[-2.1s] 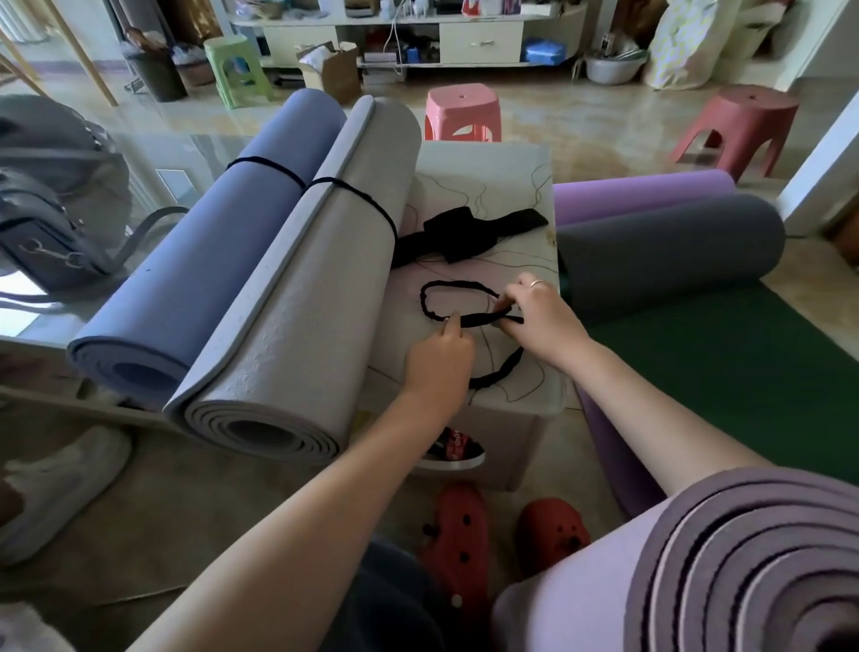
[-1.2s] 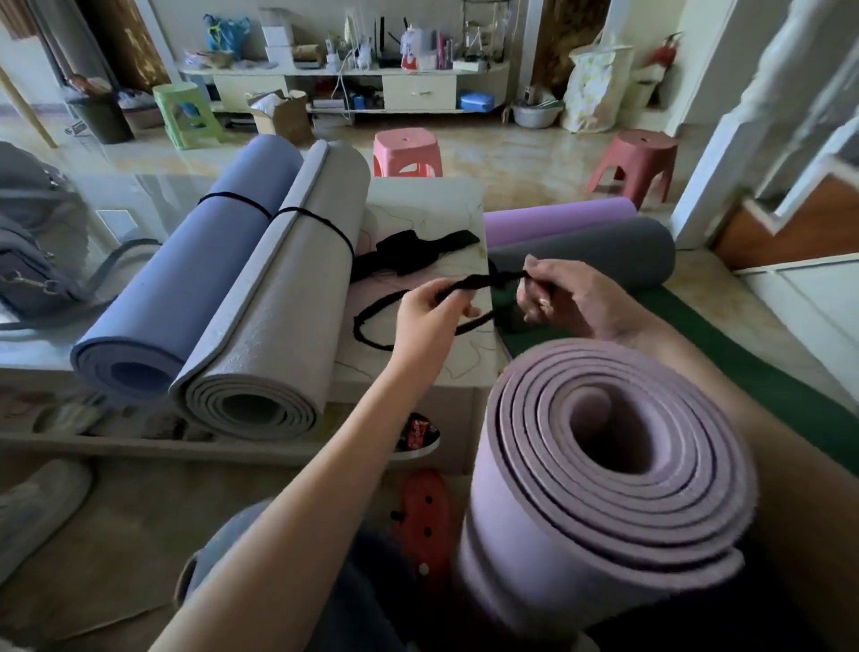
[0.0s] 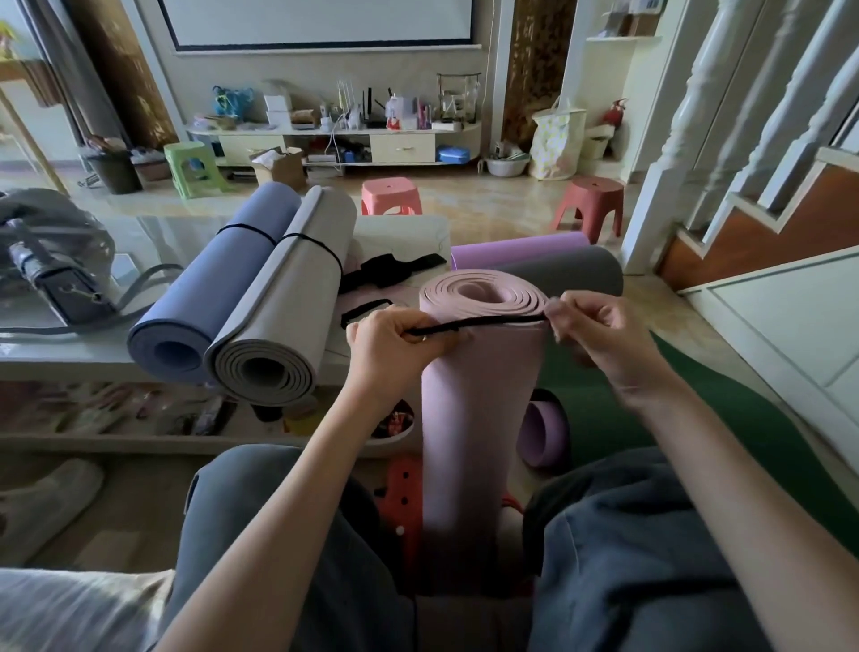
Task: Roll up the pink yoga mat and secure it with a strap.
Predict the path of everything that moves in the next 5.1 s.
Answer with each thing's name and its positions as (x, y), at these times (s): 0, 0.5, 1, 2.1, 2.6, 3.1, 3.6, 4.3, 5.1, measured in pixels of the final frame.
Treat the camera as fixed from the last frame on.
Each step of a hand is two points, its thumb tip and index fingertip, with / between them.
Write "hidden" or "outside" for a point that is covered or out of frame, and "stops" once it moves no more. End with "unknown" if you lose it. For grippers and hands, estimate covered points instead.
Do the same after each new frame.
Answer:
pink yoga mat: (476, 410) (476, 410) (465, 386) (472, 382) (493, 391) (497, 399) (495, 376) (500, 370) (495, 366)
black elastic loop strap: (476, 321) (474, 396) (461, 446) (460, 475) (471, 489) (468, 517) (473, 474) (470, 467) (465, 483)
left hand: (466, 328)/(439, 335) (427, 420)/(412, 410) (393, 465)/(423, 420) (411, 453)/(417, 454) (437, 475)/(437, 480) (438, 500)/(429, 501) (436, 453)/(442, 480) (430, 427)/(439, 439) (431, 428)/(439, 443)
right hand: (534, 301)/(570, 340) (531, 401)/(521, 383) (544, 479)/(497, 429) (507, 462)/(496, 470) (504, 478)/(499, 480) (513, 499)/(501, 488) (514, 454)/(491, 470) (515, 456)/(503, 452) (512, 427)/(501, 438)

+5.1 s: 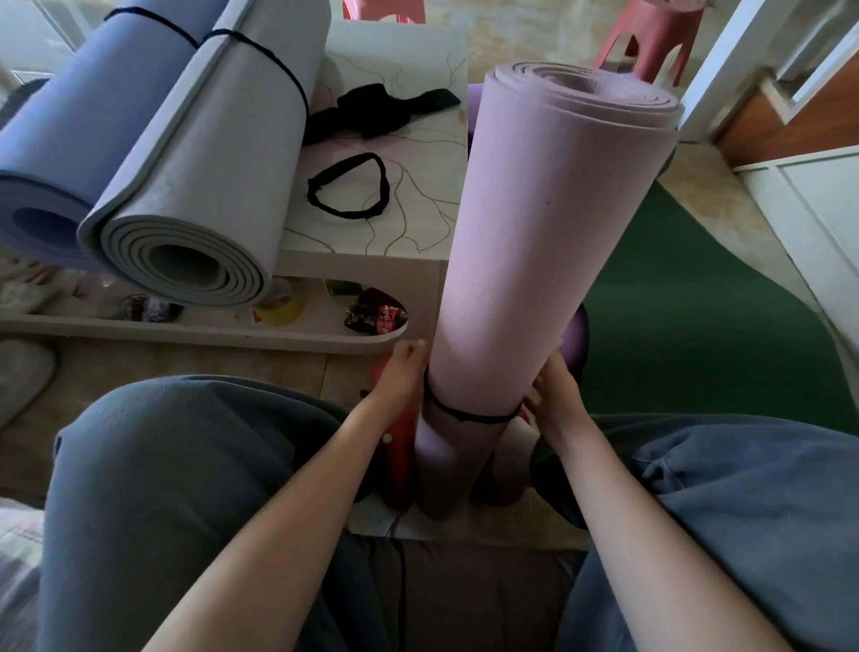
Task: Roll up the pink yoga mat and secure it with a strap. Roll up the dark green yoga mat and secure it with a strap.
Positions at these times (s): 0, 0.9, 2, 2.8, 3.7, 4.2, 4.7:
pink yoga mat: (523, 269) (516, 198) outside (1, 50) stops
black elastic loop strap: (470, 417) (473, 343) outside outside stops
dark green and gray yoga mat: (698, 323) (698, 323) (698, 323) (698, 323) (705, 333) (758, 311) (750, 259)
left hand: (429, 340)/(438, 358) (477, 382)/(441, 317) (18, 31)/outside (395, 121)/(432, 116) (592, 357)/(580, 370) (678, 231)/(679, 244) (648, 235)/(628, 251)
right hand: (531, 344)/(517, 358) (476, 406)/(501, 338) (35, 32)/outside (604, 155)/(569, 100) (598, 415)/(610, 356) (659, 296)/(704, 252) (654, 195)/(679, 147)

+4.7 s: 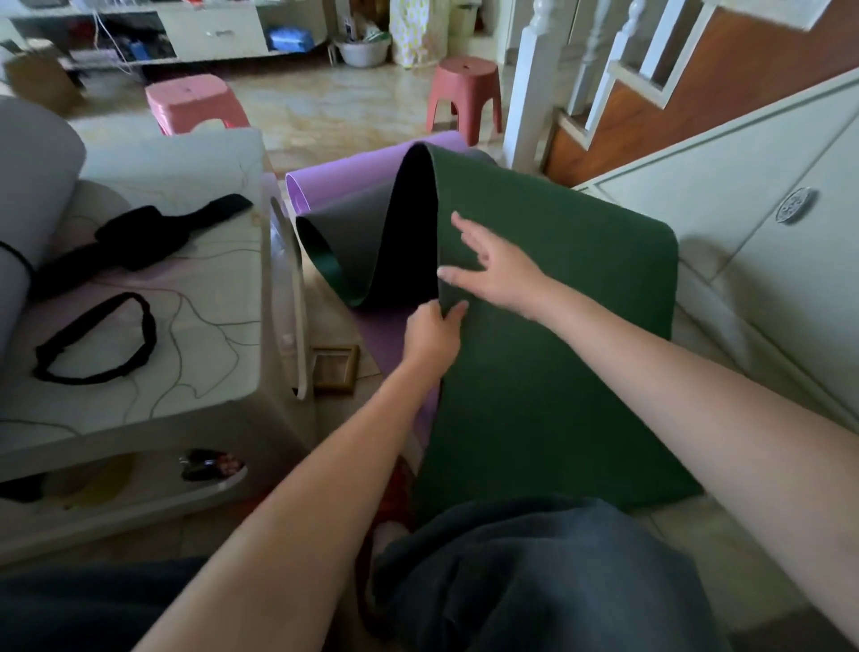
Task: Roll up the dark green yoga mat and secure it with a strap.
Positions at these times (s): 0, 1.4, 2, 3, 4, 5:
dark green and gray yoga mat: (550, 309) hidden outside outside (518, 630) (583, 644)
left hand: (460, 303)/(451, 320) (76, 609)/outside outside (328, 546)/(365, 518) outside/(458, 647) outside
right hand: (441, 268)/(454, 215) outside/(169, 547) outside outside outside outside

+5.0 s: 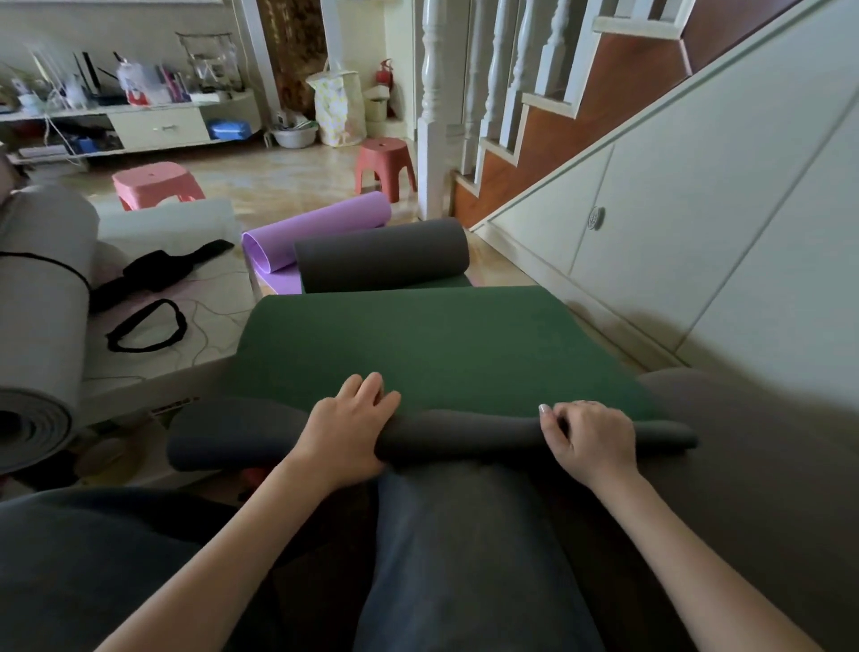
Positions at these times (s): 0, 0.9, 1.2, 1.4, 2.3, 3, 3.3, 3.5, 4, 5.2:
left hand: (386, 465)/(385, 412) (368, 406)/(343, 425) (347, 395)/(341, 404) (358, 384)/(358, 395) (356, 411)/(354, 430) (390, 465)/(390, 438) (388, 464)/(387, 436) (372, 467)/(396, 401) (390, 430)/(412, 405) (384, 430)/(404, 400)
right hand: (541, 405)/(563, 445) (538, 395)/(555, 422) (517, 396)/(529, 417) (521, 397)/(535, 425) (516, 406)/(548, 425) (525, 441)/(522, 409) (508, 438)/(512, 406) (504, 440)/(512, 411) (516, 439)/(514, 394) (562, 385)/(586, 403)

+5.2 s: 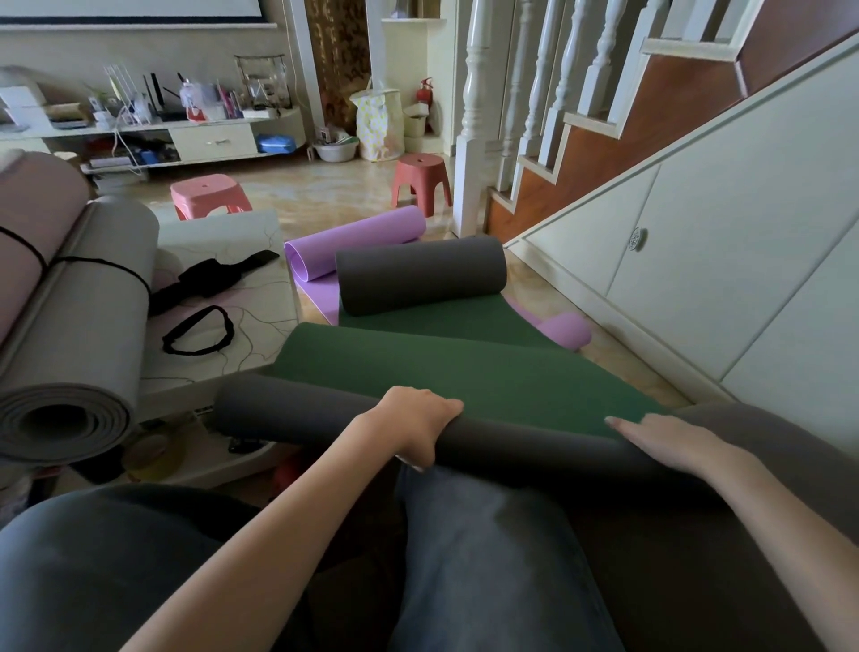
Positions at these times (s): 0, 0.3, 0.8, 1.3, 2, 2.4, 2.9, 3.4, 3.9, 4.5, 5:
dark green and gray yoga mat: (463, 383) (460, 381) (461, 373) (462, 364) (468, 389) (469, 388) (465, 383) (464, 379) (458, 371) (469, 375) (479, 396)
left hand: (420, 448)/(442, 419) (422, 455)/(441, 422) (432, 440)/(442, 405) (428, 424)/(464, 379) (452, 502)/(459, 444) (474, 501)/(439, 443) (470, 493)/(453, 417) (421, 460)/(459, 412) (427, 426)/(473, 374) (437, 434)/(475, 393) (436, 496)/(471, 452)
right hand: (602, 413)/(627, 432) (547, 424)/(567, 448) (536, 435)/(531, 404) (530, 439)/(537, 397) (562, 516)/(547, 483) (539, 513)/(529, 474) (534, 475)/(518, 406) (537, 506)/(528, 420) (521, 447)/(522, 392) (520, 445)/(535, 406) (528, 519)/(530, 471)

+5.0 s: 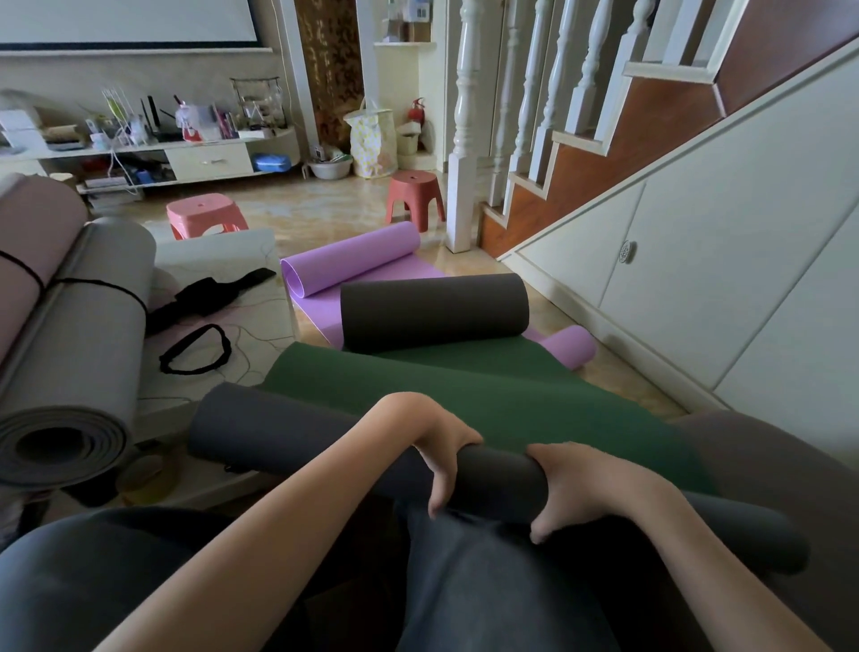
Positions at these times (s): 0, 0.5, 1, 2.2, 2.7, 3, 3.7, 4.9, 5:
dark green and gray yoga mat: (476, 410) (467, 400) (471, 392) (467, 387) (470, 400) (464, 396) (473, 392) (472, 409) (468, 410)
left hand: (436, 512)/(469, 466) (471, 508)/(481, 418) (482, 485)/(477, 418) (511, 461)/(458, 425) (487, 505)/(458, 433) (474, 494)/(439, 431) (454, 492)/(443, 389) (464, 486)/(449, 478) (462, 485)/(448, 476)
right hand: (528, 533)/(528, 485) (511, 512)/(505, 441) (541, 483)/(520, 410) (553, 456)/(519, 389) (581, 503)/(540, 450) (563, 486)/(518, 428) (533, 471)/(518, 387) (556, 464)/(507, 415) (533, 456)/(501, 415)

